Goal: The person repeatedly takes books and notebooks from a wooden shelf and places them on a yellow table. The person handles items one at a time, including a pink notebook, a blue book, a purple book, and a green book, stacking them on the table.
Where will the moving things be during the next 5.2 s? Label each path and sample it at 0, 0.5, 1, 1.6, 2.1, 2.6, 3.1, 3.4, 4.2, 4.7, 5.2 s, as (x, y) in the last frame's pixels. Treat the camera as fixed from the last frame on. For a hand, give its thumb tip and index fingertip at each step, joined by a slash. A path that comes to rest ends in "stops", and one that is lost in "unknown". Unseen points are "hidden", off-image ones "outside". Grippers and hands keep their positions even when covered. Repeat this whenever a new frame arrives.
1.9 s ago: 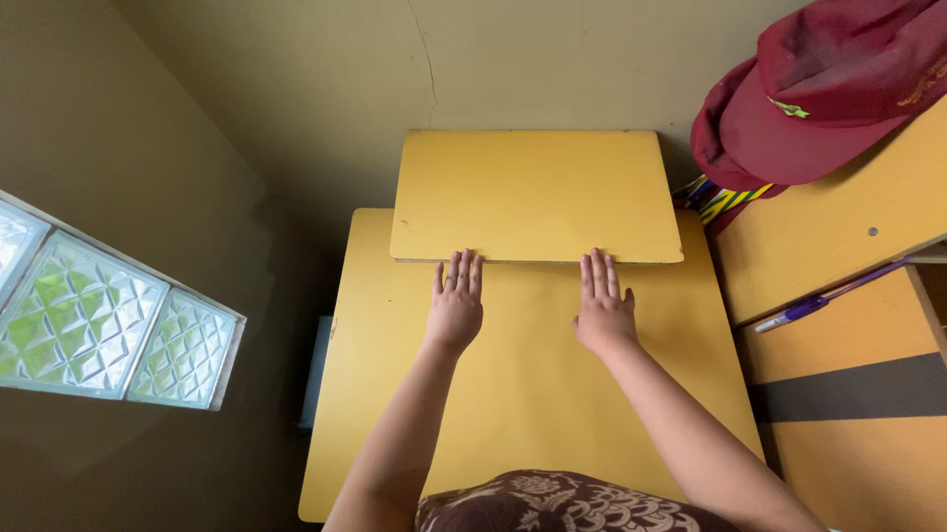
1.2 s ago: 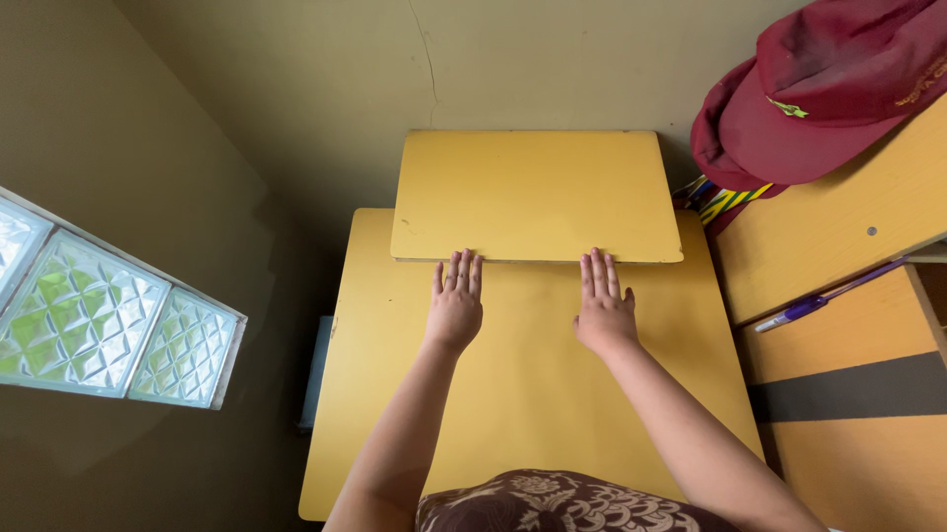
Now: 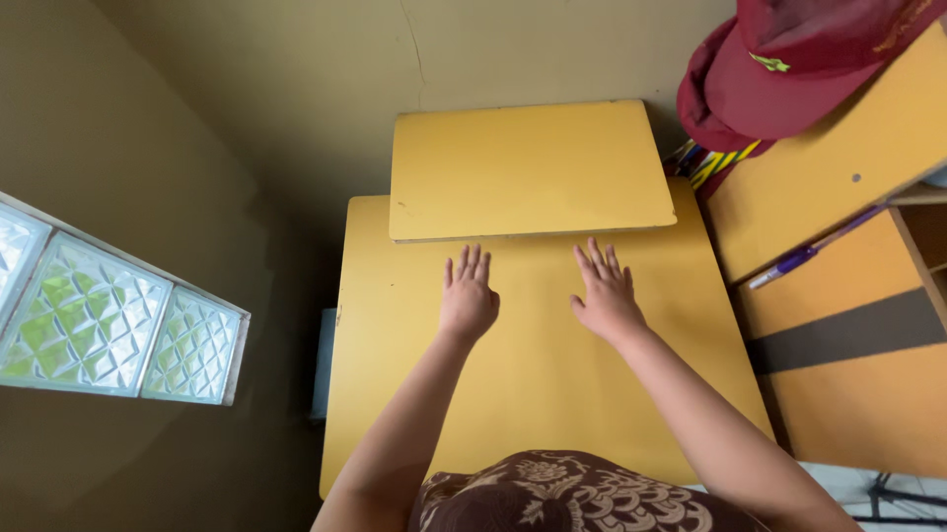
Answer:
pink notebook with green-edged label: hidden hidden hidden hidden hidden hidden outside outside outside (915, 265) (917, 298)
left hand: (487, 290)/(482, 252) (489, 396)/(490, 355) outside outside outside outside/(933, 404) (939, 348)/(944, 334) (939, 341)/outside (910, 324)/(905, 294) (897, 317)/(888, 294) (896, 337)/(875, 318)
right hand: (574, 298)/(580, 247) (557, 424)/(569, 376) outside outside outside outside (926, 376)/outside outside outside outside outside

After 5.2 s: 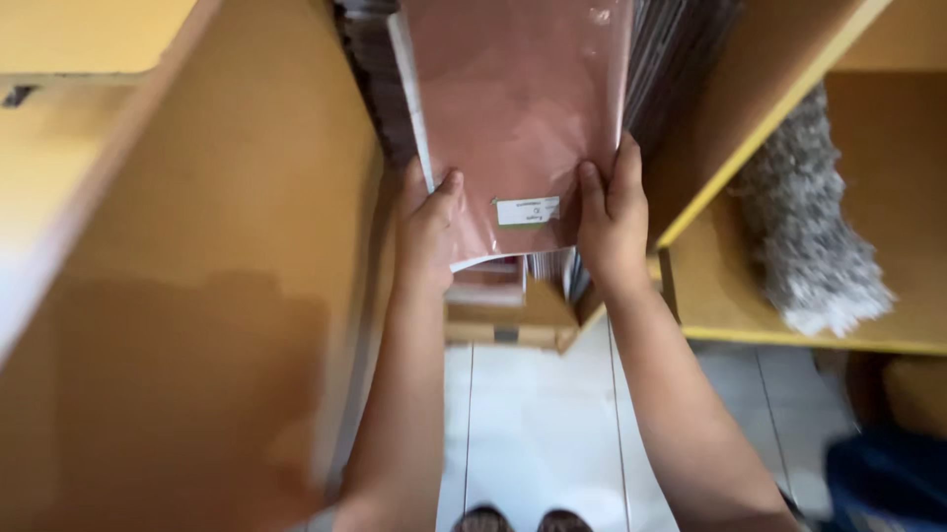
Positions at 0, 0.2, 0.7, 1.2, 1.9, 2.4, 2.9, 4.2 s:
pink notebook with green-edged label: (515, 118) (530, 178) outside outside outside outside outside outside
left hand: (454, 173)/(447, 150) (436, 215)/(432, 185) outside outside outside outside outside outside
right hand: (589, 164)/(613, 120) (625, 230)/(666, 172) outside outside outside outside outside outside

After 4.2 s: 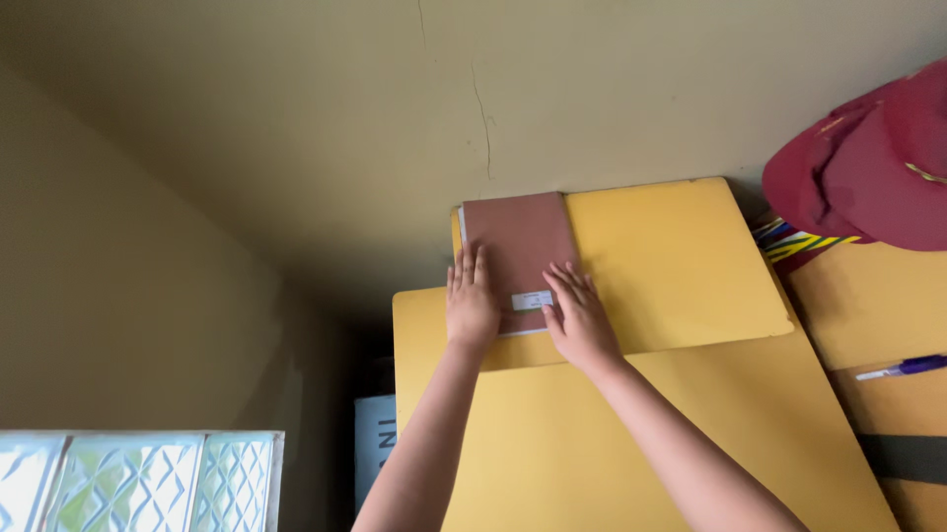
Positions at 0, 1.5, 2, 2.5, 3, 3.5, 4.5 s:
blue illustrated book: hidden hidden hidden hidden (912, 123) (912, 123) (940, 153)
left hand: (487, 283)/(478, 243) outside outside outside outside outside outside
right hand: (545, 304)/(548, 270) outside outside outside outside outside outside

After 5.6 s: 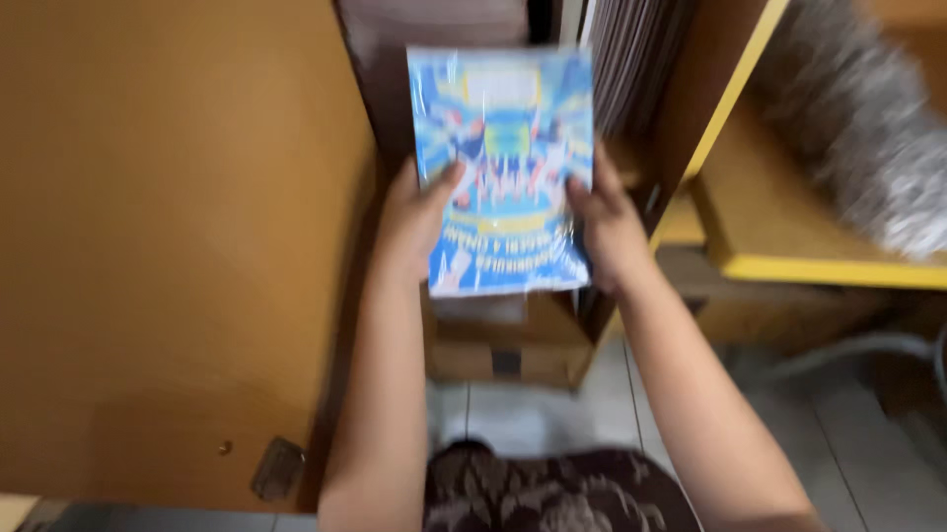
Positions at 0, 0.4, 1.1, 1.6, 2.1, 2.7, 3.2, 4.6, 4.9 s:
blue illustrated book: (505, 171) (529, 259) outside hidden outside outside outside outside outside
left hand: (461, 162)/(458, 152) (473, 232)/(462, 227) unknown
right hand: (574, 183)/(587, 140) (590, 230)/(609, 192) unknown

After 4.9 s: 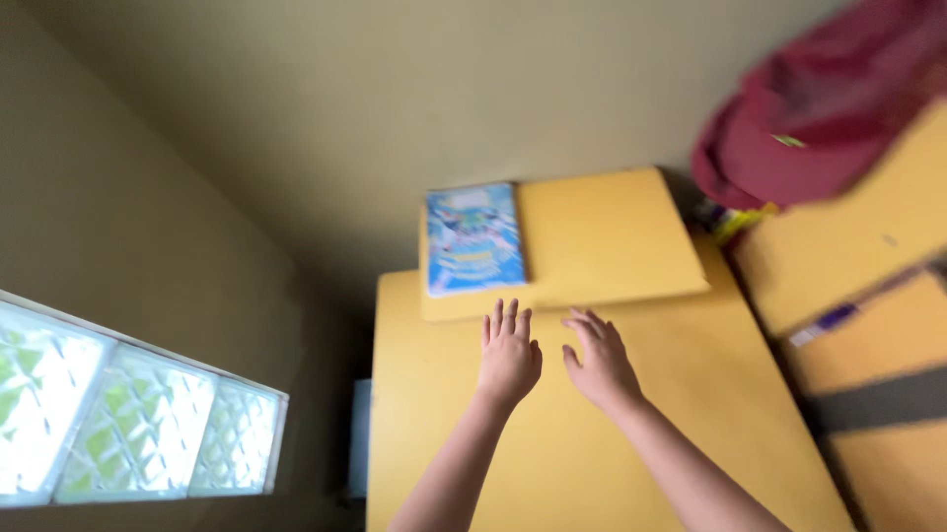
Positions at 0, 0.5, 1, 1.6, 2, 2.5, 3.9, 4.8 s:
pink notebook with yellow-edged label: hidden hidden hidden hidden hidden (876, 225) (870, 267) (815, 352)
left hand: (531, 345)/(522, 310) outside outside outside outside (874, 305)/(874, 290) (882, 315)/(852, 302) (807, 357)/(789, 345)
right hand: (566, 349)/(567, 323) outside outside outside outside (879, 334)/(887, 311) (919, 323)/(930, 324) (852, 359)/(839, 342)

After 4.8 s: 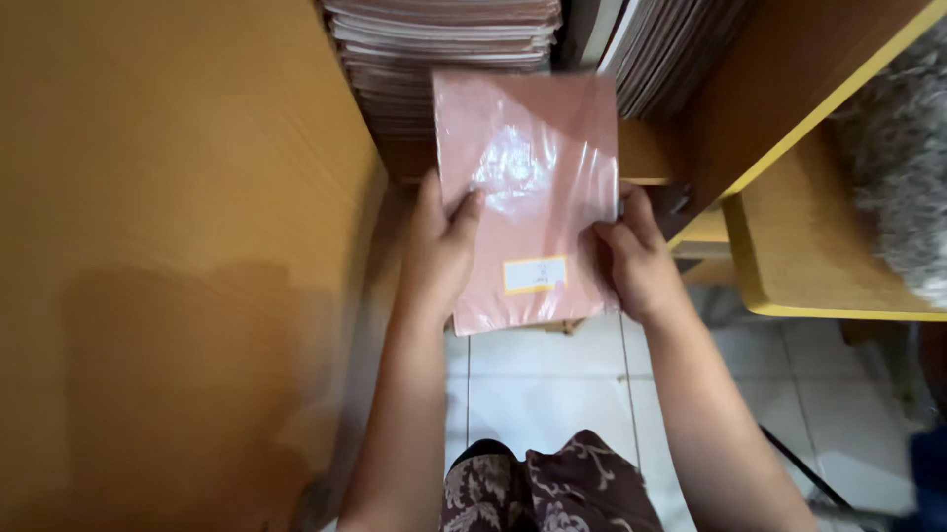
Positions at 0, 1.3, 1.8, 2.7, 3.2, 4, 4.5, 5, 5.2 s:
pink notebook with yellow-edged label: (528, 198) hidden hidden outside outside outside outside outside outside

